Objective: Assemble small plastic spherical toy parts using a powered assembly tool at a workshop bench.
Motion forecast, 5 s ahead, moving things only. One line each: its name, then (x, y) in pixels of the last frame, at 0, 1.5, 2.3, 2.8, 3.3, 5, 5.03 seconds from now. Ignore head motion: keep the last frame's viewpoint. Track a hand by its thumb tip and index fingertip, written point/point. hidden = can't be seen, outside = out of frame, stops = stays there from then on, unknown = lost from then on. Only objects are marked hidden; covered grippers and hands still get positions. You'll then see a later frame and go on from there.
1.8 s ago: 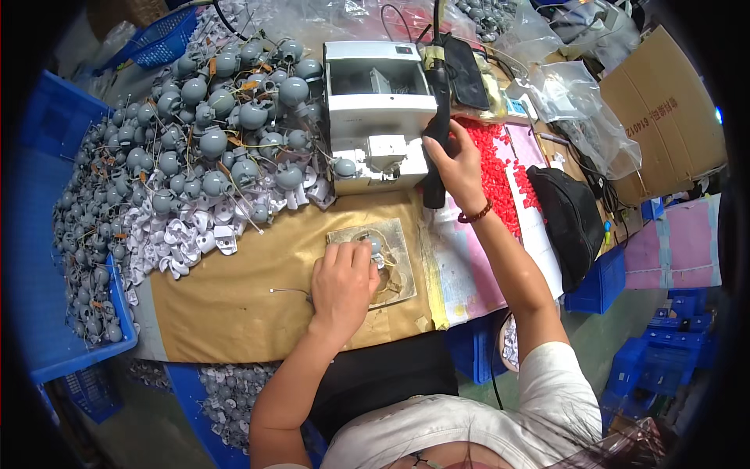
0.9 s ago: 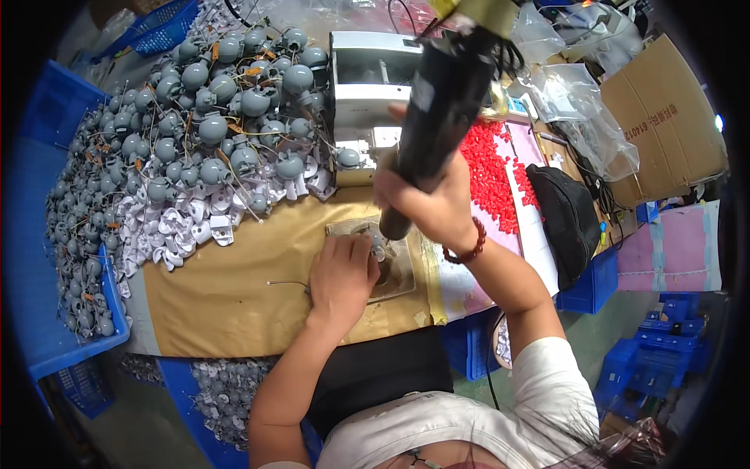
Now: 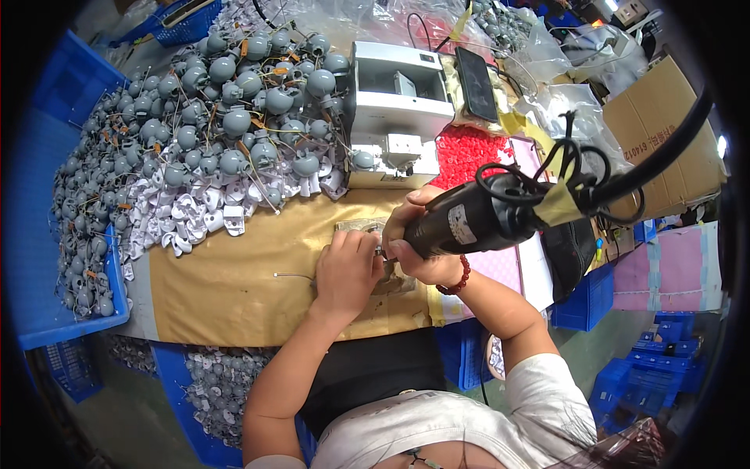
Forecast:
black electric screwdriver: (471, 220) (446, 141) stops
white plastic shell: (234, 219) (234, 219) (234, 219) (231, 217) (267, 256) (379, 249) (375, 250)
small red plastic piece: hidden hidden hidden (480, 192) (442, 202) hidden hidden
gray ball toy with cord: hidden hidden hidden hidden hidden (285, 308) (305, 334)
left hand: (372, 260)/(375, 240) (376, 261)/(371, 244) (299, 438)/(296, 432) (241, 231)/(232, 231) (275, 274)/(266, 266) (249, 338)/(252, 206) (279, 361)/(284, 251)
right hand: (386, 249)/(405, 193) (382, 191)/(369, 195) (486, 201)/(485, 188) (484, 197)/(482, 192) (449, 214)/(447, 204) (389, 262)/(384, 250) (388, 261)/(384, 247)

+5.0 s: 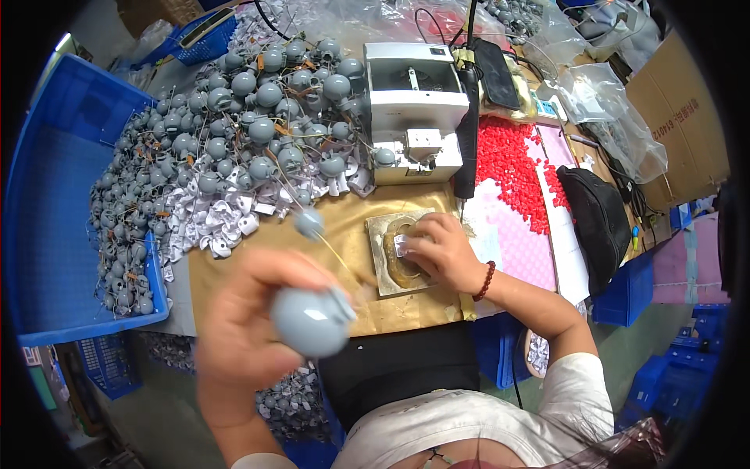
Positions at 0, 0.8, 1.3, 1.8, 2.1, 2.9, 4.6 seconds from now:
gray ball toy with cord: (312, 320) (384, 296) (392, 278) (393, 278) (381, 260) (382, 259) (410, 250)
left hand: (286, 344)/(294, 246) (396, 308)/(380, 278) (399, 285)/(391, 264) (397, 286)/(393, 265) (392, 267)/(383, 246) (381, 267)/(387, 245) (391, 270)/(397, 254)
right hand: (416, 256)/(410, 243) (416, 288)/(404, 277) (419, 264)/(407, 250) (419, 266)/(402, 247) (419, 249)/(407, 234) (417, 272)/(413, 259) (427, 254)/(415, 222)

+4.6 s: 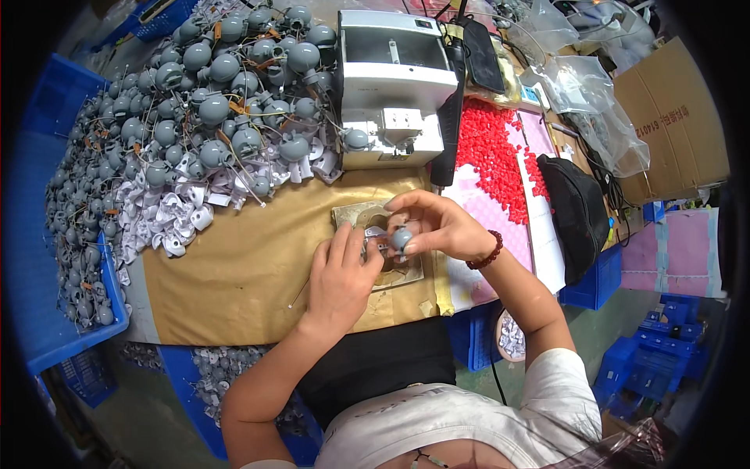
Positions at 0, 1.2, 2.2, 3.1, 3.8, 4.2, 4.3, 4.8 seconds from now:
black electric screwdriver: (450, 116) (550, 115) (461, 142) (465, 192) (452, 109) stops
gray ball toy with cord: (384, 244) (379, 228) (380, 235) (375, 236) (375, 237) (372, 240) (372, 240) (265, 369)
left hand: (364, 265)/(369, 248) (373, 249)/(370, 228) (374, 248)/(372, 227) (373, 247)/(369, 225) (373, 251)/(368, 231) (371, 252)/(368, 232) (372, 251)/(369, 231) (277, 375)/(262, 360)
right hand: (405, 249)/(391, 213) (477, 112)/(522, 73) (371, 213)/(388, 147) (377, 233)/(389, 175) (384, 221)/(380, 209) (366, 185)/(361, 188) (368, 181)/(362, 184) (460, 187)/(455, 177)

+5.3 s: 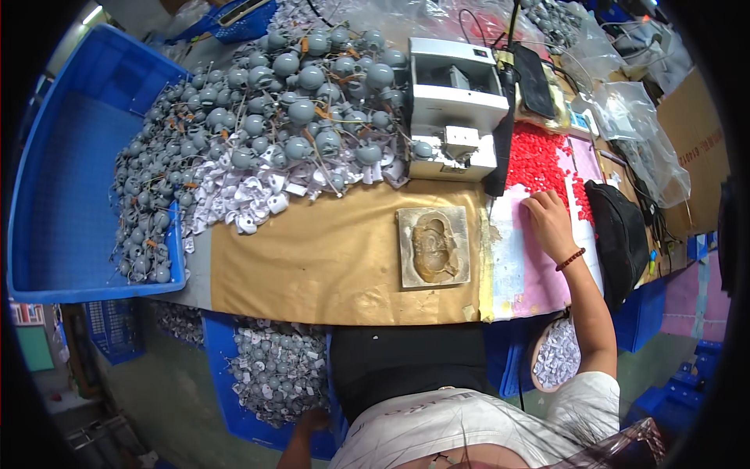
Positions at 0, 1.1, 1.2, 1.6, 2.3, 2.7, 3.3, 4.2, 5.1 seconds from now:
white plastic shell: hidden (367, 255) (405, 254) (438, 236) (441, 238) (441, 238) (441, 238) (441, 238) (438, 233)
small red plastic piece: hidden (503, 223) (497, 227) (477, 231) (440, 239) (440, 239) (440, 239) (440, 239) hidden
gray ball toy with cord: hidden hidden hidden hidden (262, 70) (389, 263) (401, 275) (415, 289) (449, 250)
left hand: (326, 403)/(323, 398) (367, 267)/(369, 250) (401, 269)/(402, 249) (427, 243)/(431, 215) (274, 100)/(277, 93) (392, 189)/(391, 183) (390, 151)/(388, 148) (431, 298)/(424, 275) (417, 262)/(436, 241)
right hand: (536, 213)/(530, 205) (508, 235)/(508, 226) (498, 239)/(500, 231) (447, 256)/(448, 246) (466, 234)/(466, 207) (421, 218)/(417, 181) (417, 177)/(406, 153) (458, 262)/(446, 244) (463, 263)/(448, 245)

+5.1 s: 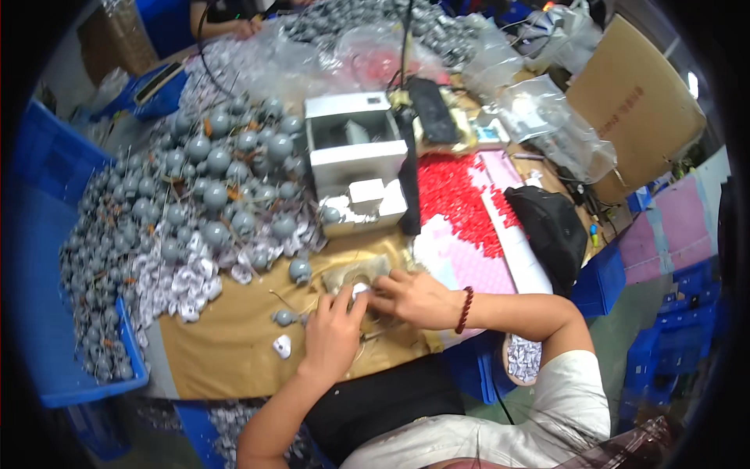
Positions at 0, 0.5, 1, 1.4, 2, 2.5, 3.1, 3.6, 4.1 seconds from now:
black electric screwdriver: (409, 170) (409, 170) (409, 170) (409, 170) (409, 170) (409, 170) (415, 172) (412, 113) (402, 174)
gray ball toy with cord: (375, 302) (385, 279) (369, 279) (372, 267) (363, 283) (367, 281) (368, 285) stops
left hand: (349, 321)/(361, 297) (352, 314)/(361, 296) (354, 315)/(361, 299) (355, 315)/(363, 300) (354, 317)/(359, 304) (360, 306)/(359, 286) (362, 301)/(359, 286) stops
right hand: (394, 309)/(374, 297) (398, 280)/(388, 262) (374, 280)/(366, 262) (377, 270)/(369, 256) (363, 294)/(374, 273) (362, 293)/(367, 267) (396, 180)/(412, 152) (360, 144)/(377, 116) (357, 227)/(364, 193)

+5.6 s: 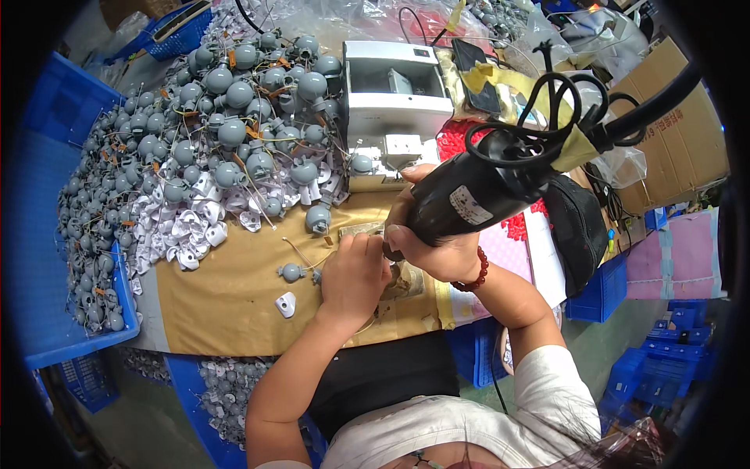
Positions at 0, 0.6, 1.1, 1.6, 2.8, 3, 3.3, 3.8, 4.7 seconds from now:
black electric screwdriver: (475, 196) (476, 225) (470, 263) (468, 254) (453, 142) stops
gray ball toy with cord: hidden hidden hidden (387, 242) (382, 242) (384, 234) (398, 234) (290, 375) hidden
white plastic shell: (286, 305) (286, 305) (286, 305) (286, 305) (286, 305) (286, 305) (286, 305) (286, 305) (305, 333)
left hand: (379, 262)/(377, 250) (379, 265)/(377, 246) (379, 268)/(378, 250) (381, 267)/(378, 250) (380, 260)/(376, 240) (383, 254)/(378, 235) (396, 247)/(397, 226) (288, 383)/(280, 359) (301, 338)/(295, 325)
right hand: (386, 232)/(403, 164) (386, 256)/(391, 205) (390, 286)/(390, 242) (390, 274)/(399, 238) (386, 206)/(388, 212) (387, 194)/(389, 202) (407, 170)/(403, 186) (471, 192)/(455, 183) (483, 206)/(482, 202)

